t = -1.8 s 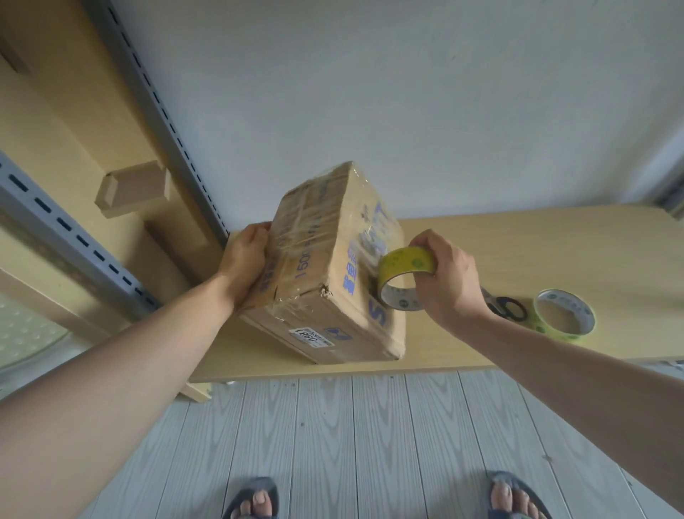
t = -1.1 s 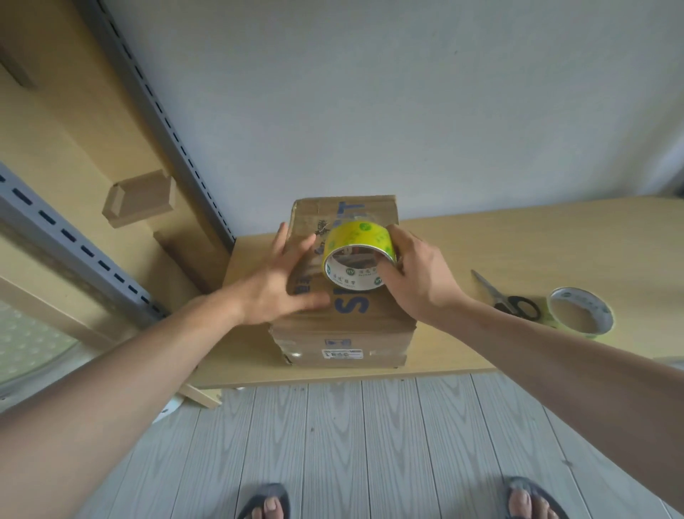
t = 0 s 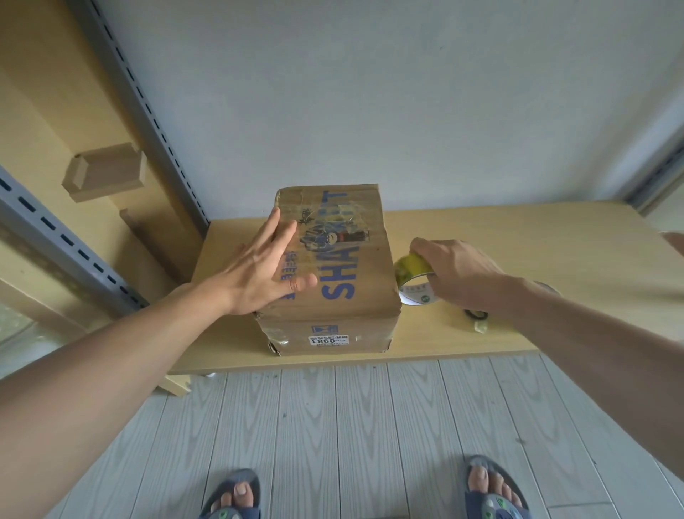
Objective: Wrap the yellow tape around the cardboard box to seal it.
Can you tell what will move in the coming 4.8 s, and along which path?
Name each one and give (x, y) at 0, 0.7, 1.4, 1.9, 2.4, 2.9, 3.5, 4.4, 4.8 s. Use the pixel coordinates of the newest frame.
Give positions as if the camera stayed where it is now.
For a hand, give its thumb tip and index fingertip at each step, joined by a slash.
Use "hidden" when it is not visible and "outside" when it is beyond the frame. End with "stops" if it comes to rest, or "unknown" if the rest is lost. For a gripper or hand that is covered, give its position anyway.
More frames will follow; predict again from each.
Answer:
cardboard box with blue print: (329, 270) (324, 272) (371, 266) (370, 268) (358, 261) (361, 261) (341, 257) (357, 275) (364, 270)
yellow tape roll: (419, 279) (420, 277) (356, 221) (350, 224) (390, 212) (458, 270) (415, 262) (351, 246) (401, 233)
left hand: (315, 275)/(294, 220) (285, 221)/(266, 230) (332, 219)/(335, 219) (344, 274)/(357, 234) (354, 270)/(334, 205) (357, 265)/(336, 204) (327, 206)/(306, 188) (356, 296)/(299, 206) (359, 299)/(321, 215)
right hand: (438, 269)/(420, 264) (427, 266)/(432, 254) (385, 225)/(387, 226) (373, 228)/(372, 216) (410, 198)/(390, 177) (475, 253)/(458, 250) (428, 253)/(415, 239) (370, 245)/(352, 225) (424, 228)/(404, 206)

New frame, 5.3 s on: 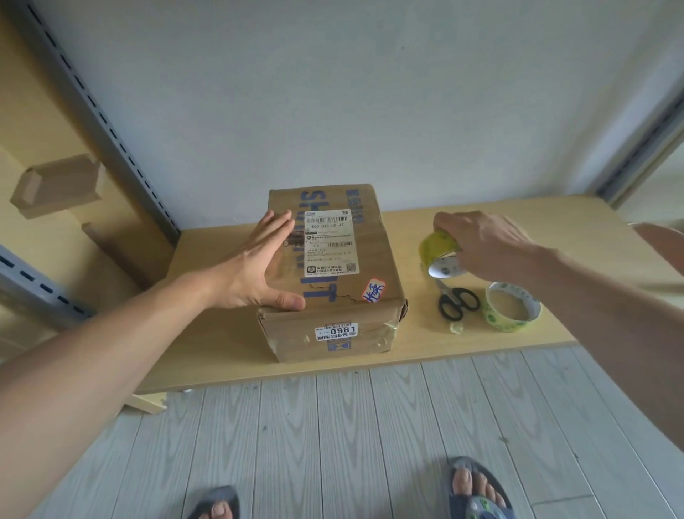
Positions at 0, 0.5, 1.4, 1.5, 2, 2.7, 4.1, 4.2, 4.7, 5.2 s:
cardboard box with blue print: (331, 272) (329, 273) (317, 256) (310, 256) (315, 267) (309, 263) (240, 269) (238, 271) (285, 281) (317, 272)
yellow tape roll: (445, 254) (414, 282) (402, 229) (387, 222) (337, 210) (419, 242) (308, 244) (307, 244) (292, 253) (319, 245)
left hand: (310, 304)/(295, 217) (300, 227)/(286, 211) (247, 236)/(253, 233) (243, 243)/(251, 240) (250, 235)/(261, 227) (314, 260)/(292, 204) (220, 230)/(215, 186) (234, 254)/(226, 186) (251, 312)/(248, 259) (313, 300)/(286, 221)
right hand: (462, 245)/(445, 238) (428, 279)/(407, 272) (415, 240)/(403, 227) (404, 235)/(392, 227) (356, 207)/(355, 211) (426, 235)/(411, 220) (323, 246)/(324, 234) (318, 246)/(319, 234) (321, 242)/(310, 217) (342, 249)/(327, 214)

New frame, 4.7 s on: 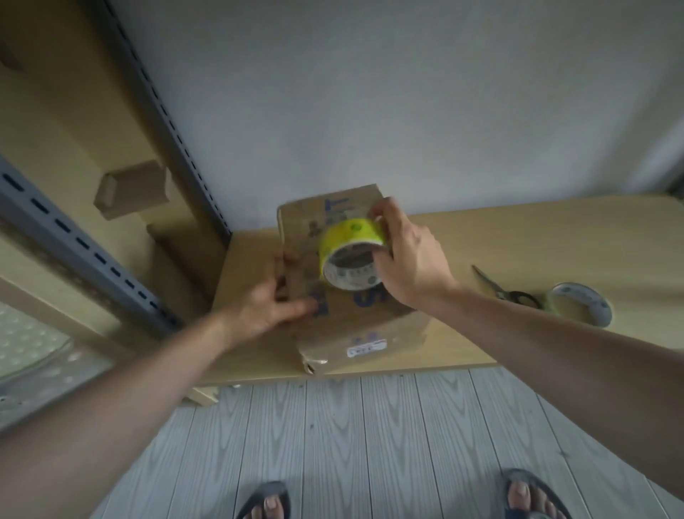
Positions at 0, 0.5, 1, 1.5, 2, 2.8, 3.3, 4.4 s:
cardboard box with blue print: (347, 281) (378, 272) (381, 270) (381, 269) (382, 261) (329, 259) (306, 266) (348, 253)
yellow tape roll: (354, 254) (379, 246) (465, 240) (469, 275) (467, 271) (396, 214) (286, 235) (450, 262)
left hand: (319, 311)/(307, 260) (378, 300)/(343, 222) (375, 304)/(345, 227) (371, 293)/(344, 228) (453, 305)/(419, 236) (352, 274)/(320, 224) (314, 257)/(292, 222) (340, 267)/(323, 209)
right hand: (383, 243)/(372, 218) (403, 251)/(388, 215) (475, 236)/(463, 222) (493, 258)/(471, 259) (487, 264)/(463, 248) (387, 234)/(399, 229) (312, 236)/(307, 224) (469, 247)/(452, 245)

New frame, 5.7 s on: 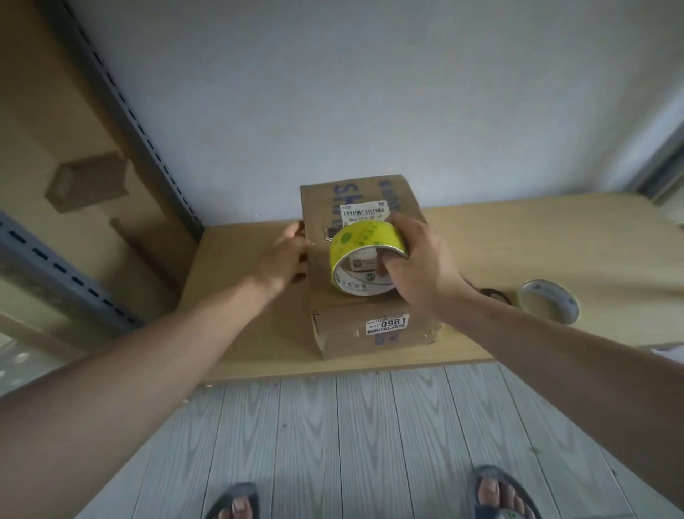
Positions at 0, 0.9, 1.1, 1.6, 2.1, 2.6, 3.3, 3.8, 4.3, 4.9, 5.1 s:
cardboard box with blue print: (366, 268) (376, 269) (377, 267) (378, 266) (383, 263) (384, 261) (379, 257) (319, 253) (249, 272) (227, 271) (234, 266)
yellow tape roll: (368, 258) (496, 242) (492, 266) (500, 233) (496, 259) (476, 290) (473, 289) (431, 261) (285, 236) (224, 242) (276, 233)
left hand: (318, 244)/(327, 229) (373, 311)/(334, 227) (375, 308)/(338, 225) (374, 308)/(332, 219) (359, 304)/(331, 225) (356, 288)/(339, 236) (432, 285)/(418, 226) (353, 281)/(338, 225) (229, 306)/(204, 246) (249, 299)/(226, 225) (249, 301)/(211, 217)
right hand: (387, 256)/(373, 248) (501, 242)/(499, 224) (522, 256)/(495, 244) (539, 212)/(502, 209) (532, 241)/(495, 241) (483, 277)/(470, 280) (484, 276)/(469, 272) (442, 250)/(438, 239) (302, 235)/(292, 227) (247, 238)/(223, 209) (296, 218)/(271, 212)

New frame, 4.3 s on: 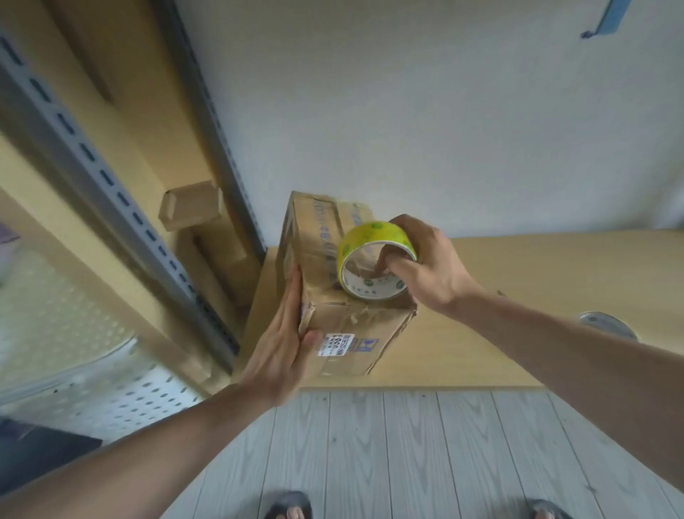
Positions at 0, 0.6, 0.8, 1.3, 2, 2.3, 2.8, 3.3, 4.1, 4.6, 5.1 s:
cardboard box with blue print: (338, 289) (319, 287) (320, 283) (329, 282) (342, 280) (383, 288) (405, 276) (379, 282) (384, 284) (389, 280) (390, 279)
yellow tape roll: (376, 260) (319, 262) (367, 257) (428, 288) (431, 308) (476, 301) (472, 272) (380, 273) (499, 279) (497, 290) (498, 288)
left hand: (324, 317)/(299, 265) (337, 313)/(319, 248) (334, 314)/(302, 240) (342, 312)/(311, 243) (328, 244)/(304, 243) (357, 249)/(338, 239) (362, 239)/(347, 214) (377, 316)/(373, 258) (370, 335)/(353, 266) (378, 328)/(359, 263) (380, 327)/(361, 262)
right hand: (392, 260)/(383, 252) (339, 260)/(320, 235) (384, 245)/(364, 239) (440, 274)/(421, 273) (447, 299)/(438, 285) (501, 292)/(490, 274) (487, 276)/(479, 254) (396, 280)/(392, 254) (508, 271)/(495, 262) (512, 277)/(499, 269) (511, 273)/(502, 270)

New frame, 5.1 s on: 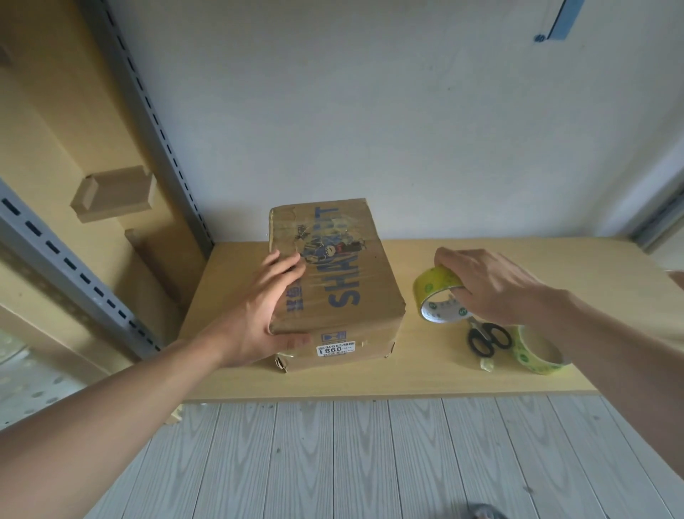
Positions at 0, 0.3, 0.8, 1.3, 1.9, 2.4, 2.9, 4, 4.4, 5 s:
cardboard box with blue print: (332, 284) (334, 284) (339, 271) (366, 264) (385, 271) (385, 266) (384, 266) (299, 293) (308, 289) (307, 288)
yellow tape roll: (442, 294) (429, 316) (429, 316) (450, 258) (387, 250) (509, 272) (492, 285) (321, 291) (432, 280) (423, 283)
left hand: (317, 336)/(303, 264) (321, 337)/(305, 259) (410, 340)/(403, 251) (431, 286)/(409, 250) (401, 299)/(387, 239) (391, 299)/(360, 226) (389, 297)/(360, 225) (292, 348)/(289, 269) (297, 341)/(288, 265) (298, 340)/(287, 265)
right hand: (456, 279)/(447, 276) (437, 297)/(431, 300) (442, 300)/(433, 300) (469, 263)/(467, 265) (406, 251)/(401, 231) (535, 263)/(508, 261) (516, 276)/(492, 273) (346, 286)/(331, 265) (429, 283)/(428, 266) (439, 271)/(420, 267)

